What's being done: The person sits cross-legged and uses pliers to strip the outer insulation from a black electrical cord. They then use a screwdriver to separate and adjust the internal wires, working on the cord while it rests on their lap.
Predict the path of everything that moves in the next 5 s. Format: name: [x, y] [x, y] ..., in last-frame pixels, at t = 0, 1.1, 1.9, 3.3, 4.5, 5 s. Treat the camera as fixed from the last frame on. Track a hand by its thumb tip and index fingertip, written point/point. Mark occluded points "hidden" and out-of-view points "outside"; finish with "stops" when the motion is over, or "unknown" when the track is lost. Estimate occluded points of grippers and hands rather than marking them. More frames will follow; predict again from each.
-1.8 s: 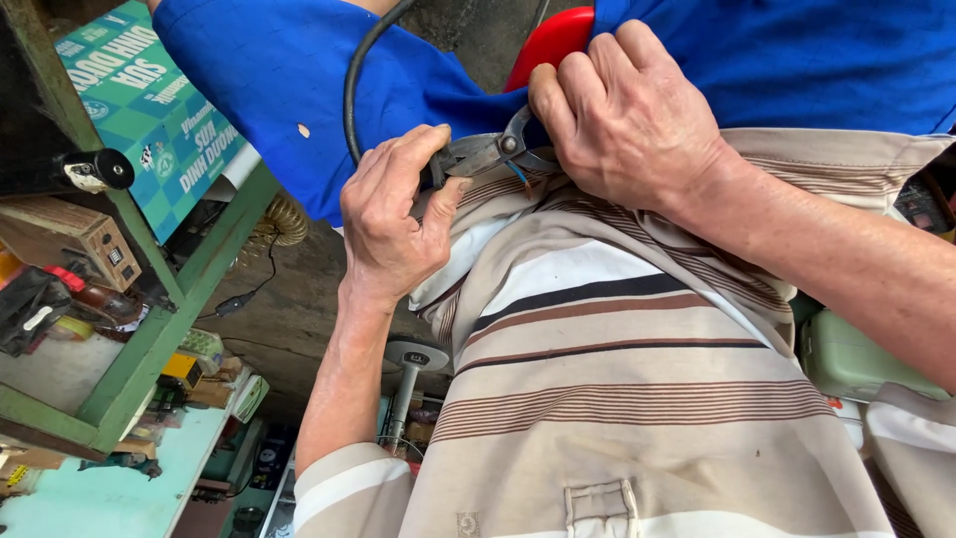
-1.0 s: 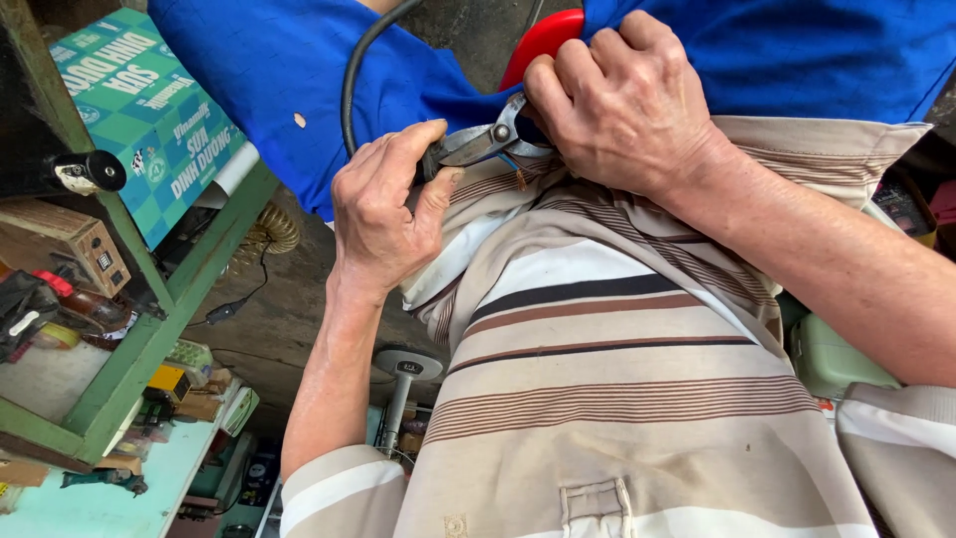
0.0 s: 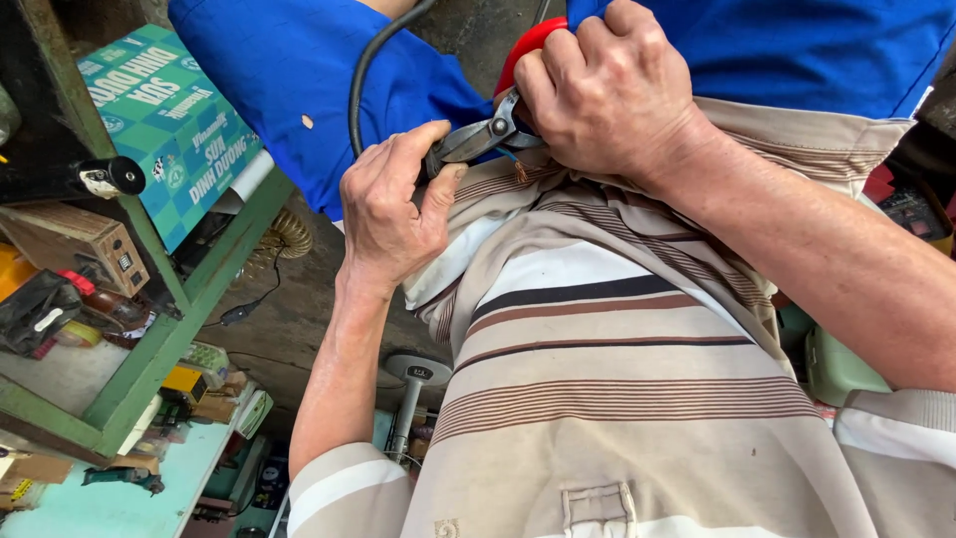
metal cutting pliers (snips): [500, 127] [486, 85] [503, 118] outside outside outside
black electrical cord with exposed wires: [432, 158] [421, 132] [427, 147] [413, 161] [304, 126] [393, 137]
left hand: [458, 165]/[444, 129] [451, 138]/[431, 97] [465, 152]/[427, 127] [436, 177]/[415, 142] [376, 20]/outside [445, 118]/[415, 96]
right hand: [553, 60]/[561, 86] [481, 41]/[548, 26] [564, 43]/[577, 87] [624, 56]/[591, 50] outside [457, 58]/[452, 128]

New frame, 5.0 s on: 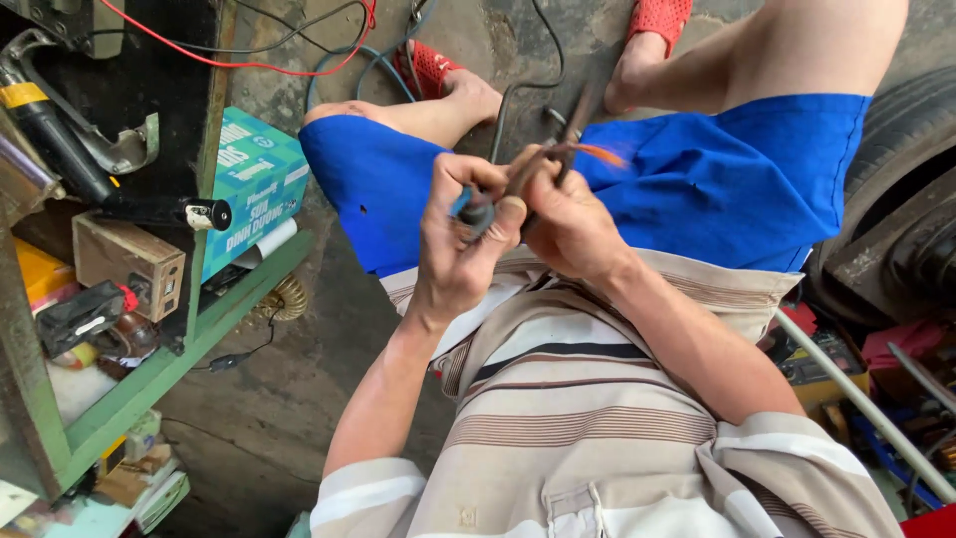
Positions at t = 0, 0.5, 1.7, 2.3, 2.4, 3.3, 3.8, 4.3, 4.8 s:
metal cutting pliers (snips): [565, 149] [599, 125] [497, 204] [501, 215] [502, 221] [497, 222] [484, 209] [548, 201] [609, 168]
black electrical cord with exposed wires: [478, 212] [440, 199] [420, 208] [437, 215] [439, 218] [441, 223] [456, 219] [433, 179] [407, 227]
left hand: [514, 206]/[498, 191] [444, 220]/[435, 174] [436, 221]/[422, 179] [449, 228]/[435, 188] [452, 230]/[438, 191] [460, 229]/[445, 194] [476, 231]/[461, 197] [439, 202]/[418, 156] [417, 247]/[403, 211]
right hand: [531, 175]/[516, 213] [606, 155]/[589, 121] [587, 197]/[515, 154] [541, 190]/[518, 164] [527, 201]/[518, 174] [531, 195]/[536, 193] [500, 209]/[521, 213] [573, 224]/[573, 229] [574, 245]/[579, 195]

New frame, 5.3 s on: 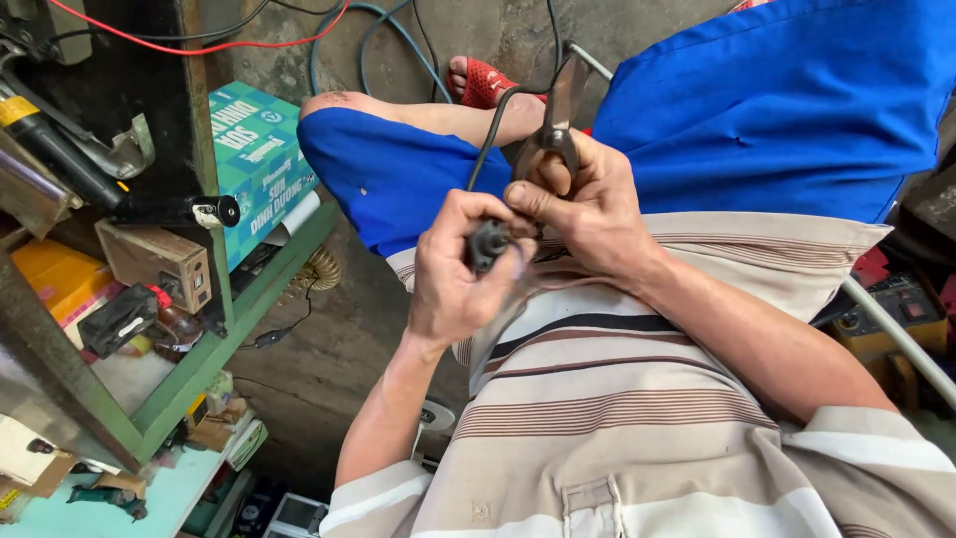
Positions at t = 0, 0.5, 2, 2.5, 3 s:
metal cutting pliers (snips): [553, 138] [558, 122] [505, 207] [531, 295] [510, 204]
black electrical cord with exposed wires: [487, 242] [466, 207] [429, 221] [428, 215] [432, 223]
left hand: [528, 242]/[511, 215] [503, 201]/[489, 192] [447, 227]/[423, 207] [442, 219]/[421, 199] [444, 236]/[435, 207]
right hand: [511, 185]/[568, 189] [511, 171]/[537, 176] [532, 128]/[483, 125] [538, 196]/[578, 163] [610, 155]/[505, 125]

